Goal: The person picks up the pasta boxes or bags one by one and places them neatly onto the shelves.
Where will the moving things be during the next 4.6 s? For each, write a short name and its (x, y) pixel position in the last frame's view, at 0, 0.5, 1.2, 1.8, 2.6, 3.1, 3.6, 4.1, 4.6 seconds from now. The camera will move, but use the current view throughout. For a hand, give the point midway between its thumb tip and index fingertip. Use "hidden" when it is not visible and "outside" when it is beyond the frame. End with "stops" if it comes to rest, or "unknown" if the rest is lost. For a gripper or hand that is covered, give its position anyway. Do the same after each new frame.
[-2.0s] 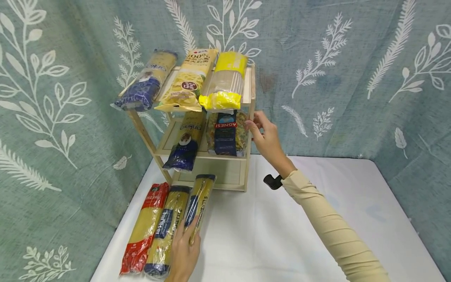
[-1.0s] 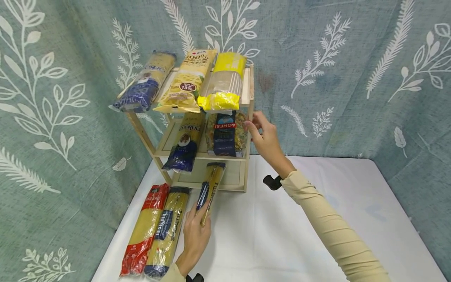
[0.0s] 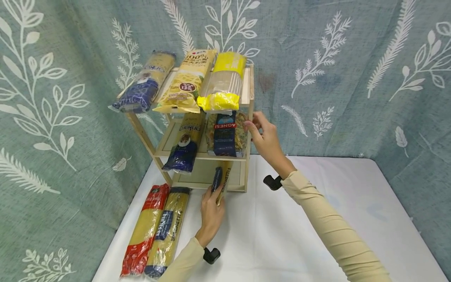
spaghetti pack with blue label: (220, 180) (226, 172) (231, 170) (234, 171) (232, 173) stops
left hand: (215, 190) (221, 181) (226, 177) (231, 179) (222, 177) (213, 180) (207, 185) (194, 193) (185, 202)

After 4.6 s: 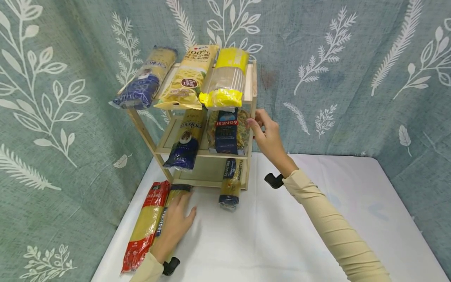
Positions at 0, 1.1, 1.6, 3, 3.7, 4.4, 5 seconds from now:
spaghetti pack with blue label: (163, 222) (169, 224) (171, 222) (171, 222) (177, 209) (187, 195) (191, 186)
left hand: (186, 199) (166, 223) (169, 232) (165, 229) (172, 217) (181, 204) (185, 195)

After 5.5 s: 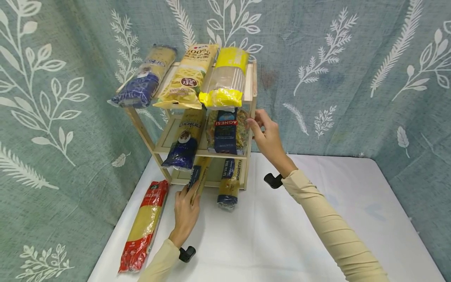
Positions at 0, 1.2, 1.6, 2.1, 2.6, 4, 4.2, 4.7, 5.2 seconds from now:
spaghetti pack with blue label: (197, 179) (210, 171) stops
left hand: (191, 187) (205, 176) (207, 172) (208, 175) (207, 176) (187, 181) (182, 184) (169, 192) (155, 202)

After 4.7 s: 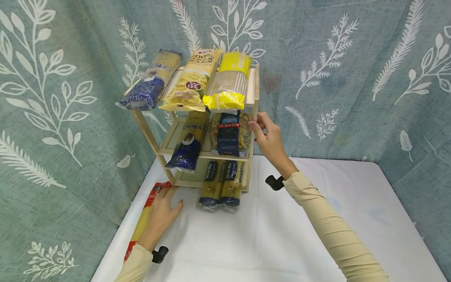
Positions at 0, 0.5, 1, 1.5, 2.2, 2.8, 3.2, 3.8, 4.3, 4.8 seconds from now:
red spaghetti pack: (145, 223) (145, 223) (149, 224) (151, 223) (150, 220) (148, 219) (151, 217) (154, 217) (162, 212) (167, 210)
left hand: (173, 193) (159, 202) (146, 212) (146, 224) (142, 226) (141, 228) (144, 227) (147, 229) (154, 224) (159, 223)

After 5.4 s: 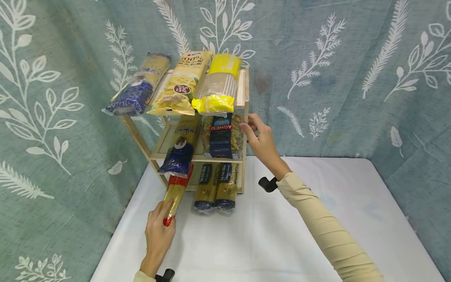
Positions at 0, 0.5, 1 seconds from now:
red spaghetti pack: (173, 197) (179, 183) (185, 177)
left hand: (165, 207) (171, 190) (177, 181)

